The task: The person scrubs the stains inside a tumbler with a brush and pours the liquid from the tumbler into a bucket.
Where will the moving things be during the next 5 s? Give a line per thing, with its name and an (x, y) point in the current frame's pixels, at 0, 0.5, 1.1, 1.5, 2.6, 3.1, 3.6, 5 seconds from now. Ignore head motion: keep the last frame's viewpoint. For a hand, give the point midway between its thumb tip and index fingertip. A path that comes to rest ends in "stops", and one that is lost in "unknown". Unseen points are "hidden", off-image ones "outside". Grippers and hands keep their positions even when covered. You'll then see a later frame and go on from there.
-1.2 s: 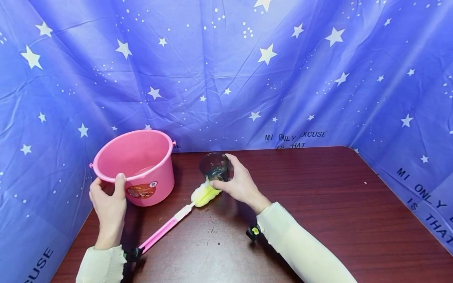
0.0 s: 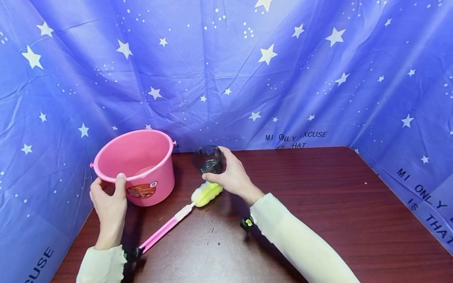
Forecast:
dark translucent tumbler: (210, 161) (203, 159) (198, 154) (192, 151) (183, 147) (181, 146) (180, 145) (177, 143)
right hand: (215, 162) (209, 160) (204, 155) (199, 153) (189, 148) (187, 147) (186, 145) (183, 143)

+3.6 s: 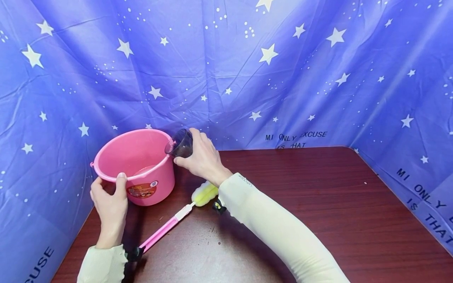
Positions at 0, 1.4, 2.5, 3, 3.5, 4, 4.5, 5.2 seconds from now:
dark translucent tumbler: (180, 145) (178, 142) (176, 141) (175, 141) (174, 141) stops
right hand: (187, 145) (184, 142) (181, 142) stops

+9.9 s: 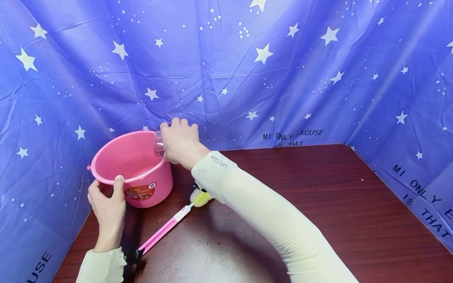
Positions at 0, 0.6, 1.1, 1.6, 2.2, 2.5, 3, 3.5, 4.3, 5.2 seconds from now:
dark translucent tumbler: (161, 144) (160, 144) (157, 144) (155, 144) (157, 144) (158, 144) (161, 144) (164, 144) (169, 143) (172, 141)
right hand: (170, 142) (169, 142) (166, 143) (167, 142) (168, 142) (167, 143) (169, 144) (171, 144) (176, 147) (179, 144)

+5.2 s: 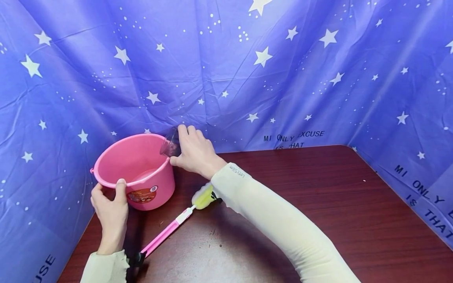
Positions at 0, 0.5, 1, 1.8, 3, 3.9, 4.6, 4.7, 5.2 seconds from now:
dark translucent tumbler: (173, 144) (178, 142) (182, 141) (186, 143) (190, 153) (201, 152) (209, 154) (210, 155) (214, 157)
right hand: (180, 147) (186, 145) (191, 143) (195, 144) (199, 155) (209, 155) (217, 156) (217, 157) (222, 158)

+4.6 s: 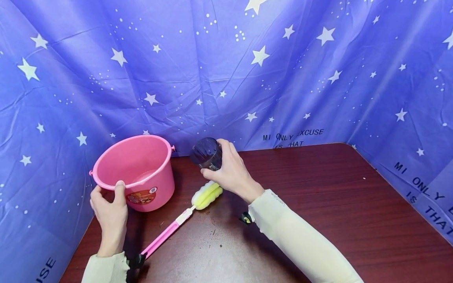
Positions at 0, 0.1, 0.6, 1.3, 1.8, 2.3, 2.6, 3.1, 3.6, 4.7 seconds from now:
dark translucent tumbler: (207, 154) (208, 155) (212, 157) (217, 161) (223, 163) (228, 165) (231, 165) (234, 167) (236, 168) (241, 170)
right hand: (215, 156) (216, 157) (221, 158) (225, 163) (230, 165) (235, 166) (237, 166) (241, 168) (243, 168) (248, 170)

